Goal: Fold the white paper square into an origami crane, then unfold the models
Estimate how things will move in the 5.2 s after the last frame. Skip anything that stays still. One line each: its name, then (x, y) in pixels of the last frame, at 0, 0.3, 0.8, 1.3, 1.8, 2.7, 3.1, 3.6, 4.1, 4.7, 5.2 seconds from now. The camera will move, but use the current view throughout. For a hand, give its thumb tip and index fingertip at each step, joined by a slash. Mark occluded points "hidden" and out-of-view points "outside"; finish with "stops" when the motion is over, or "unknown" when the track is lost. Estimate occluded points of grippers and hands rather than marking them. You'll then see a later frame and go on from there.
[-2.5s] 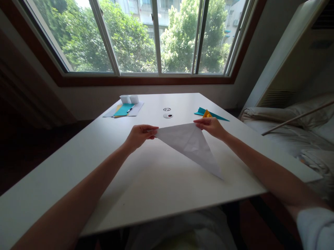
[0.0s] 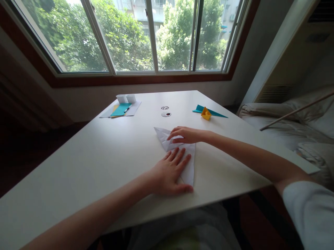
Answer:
white paper square: (180, 147) (179, 148) (179, 146) (177, 144) (173, 142) (163, 135) (169, 139) (171, 141) (169, 142) (168, 137) (170, 132)
right hand: (173, 142)/(167, 142) (162, 150)/(153, 135) (153, 137)/(148, 122) (159, 123)/(157, 118) (186, 137)/(179, 132) (187, 148)/(182, 148) (185, 142)/(181, 144) (187, 146)/(180, 134) (186, 149)/(179, 137) (187, 130)/(186, 122) (191, 124)/(189, 122)

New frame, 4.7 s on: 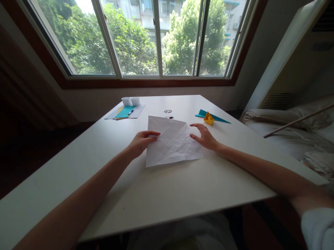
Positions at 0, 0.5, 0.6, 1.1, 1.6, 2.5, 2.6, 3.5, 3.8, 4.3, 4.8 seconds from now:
white paper square: (171, 141) (174, 136) (174, 137) (175, 138) (176, 140) (183, 155) (186, 162) (179, 133) (175, 139) stops
left hand: (160, 139)/(160, 135) (158, 135)/(157, 131) (157, 135)/(156, 130) (159, 136)/(160, 132) (163, 138)/(163, 132) (164, 143)/(164, 138) (166, 145)/(165, 140) (157, 130)/(150, 121) (161, 136)/(162, 130) stops
right hand: (190, 135)/(190, 126) (194, 129)/(193, 126) (194, 129)/(193, 127) (193, 133)/(190, 129) (192, 134)/(189, 130) (203, 120)/(192, 125) (199, 124)/(189, 129) (195, 126)/(194, 122) (192, 130)/(190, 126) stops

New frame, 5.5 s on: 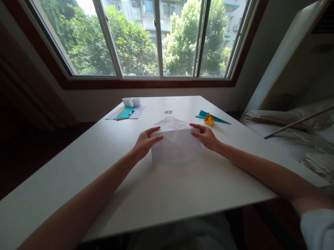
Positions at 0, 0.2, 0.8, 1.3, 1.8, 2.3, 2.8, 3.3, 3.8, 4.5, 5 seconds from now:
white paper square: (176, 139) (176, 138) (176, 139) (177, 140) (178, 142) (178, 143) (180, 147) (179, 146) (177, 153) (175, 150) (180, 151)
left hand: (164, 136)/(161, 128) (164, 137)/(163, 130) (164, 135)/(163, 132) (164, 134)/(163, 131) (166, 135)/(165, 133) (168, 137)/(168, 134) (171, 141)/(171, 139) (170, 135)/(168, 134) (175, 140)/(176, 138) (173, 139)/(171, 135) (173, 154)/(178, 146)
right hand: (193, 133)/(190, 125) (192, 133)/(190, 127) (192, 132)/(190, 128) (191, 132)/(190, 128) (191, 133)/(188, 129) (191, 133)/(189, 131) (189, 134)/(188, 133) (191, 135)/(190, 125) (186, 143)/(180, 143) (185, 141)/(182, 133) (187, 140)/(183, 137)

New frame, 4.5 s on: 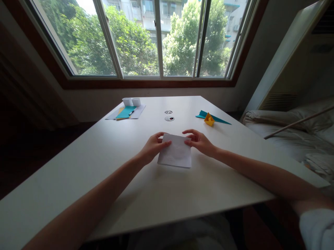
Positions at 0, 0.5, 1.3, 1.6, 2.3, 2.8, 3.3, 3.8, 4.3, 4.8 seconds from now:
white paper square: (175, 151) (180, 152) (177, 149) (178, 152) (182, 152) (181, 152) (187, 156) (186, 155) (184, 152) (183, 153)
left hand: (173, 141)/(171, 136) (173, 154)/(179, 147) (177, 157)/(171, 141) unknown
right hand: (185, 142)/(182, 134) (187, 140)/(183, 138) (182, 153)/(180, 140) (181, 153)/(176, 141) (185, 159)/(183, 140) (186, 154)/(183, 139) (188, 152)/(183, 149) (187, 151)/(184, 142) (187, 149)/(188, 139) (189, 149)/(184, 149)

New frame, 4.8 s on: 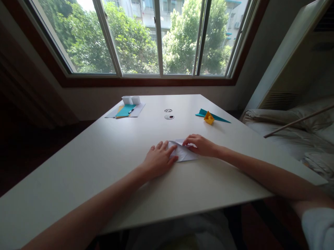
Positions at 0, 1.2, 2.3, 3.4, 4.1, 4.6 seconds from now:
white paper square: (182, 151) (184, 153) (188, 154) (184, 153) (178, 151) (182, 155)
left hand: (177, 156)/(177, 146) (178, 159)/(187, 157) (178, 160)/(187, 159) (176, 161)/(185, 158) (176, 158)/(179, 155) (177, 153)/(181, 153)
right hand: (188, 146)/(183, 147) (190, 157)/(184, 148) (185, 139)/(185, 135) (190, 156)/(183, 146) (186, 154)/(182, 150) (188, 152)/(181, 150)

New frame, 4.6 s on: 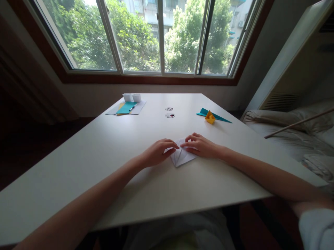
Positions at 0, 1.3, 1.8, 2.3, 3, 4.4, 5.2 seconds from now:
white paper square: (182, 153) (178, 147) (181, 148) (181, 150) (193, 155) stops
left hand: (176, 150)/(180, 150) (172, 152)/(174, 144) (177, 154)/(179, 146) (174, 152)/(178, 147) (187, 165)/(182, 151) (188, 165)/(179, 147) (188, 166)/(179, 147)
right hand: (187, 150)/(180, 148) (189, 150)/(183, 144) (186, 150)/(183, 149) (185, 152)/(178, 148) (187, 147)/(188, 147) (186, 148)/(182, 149) (187, 148)/(182, 149)

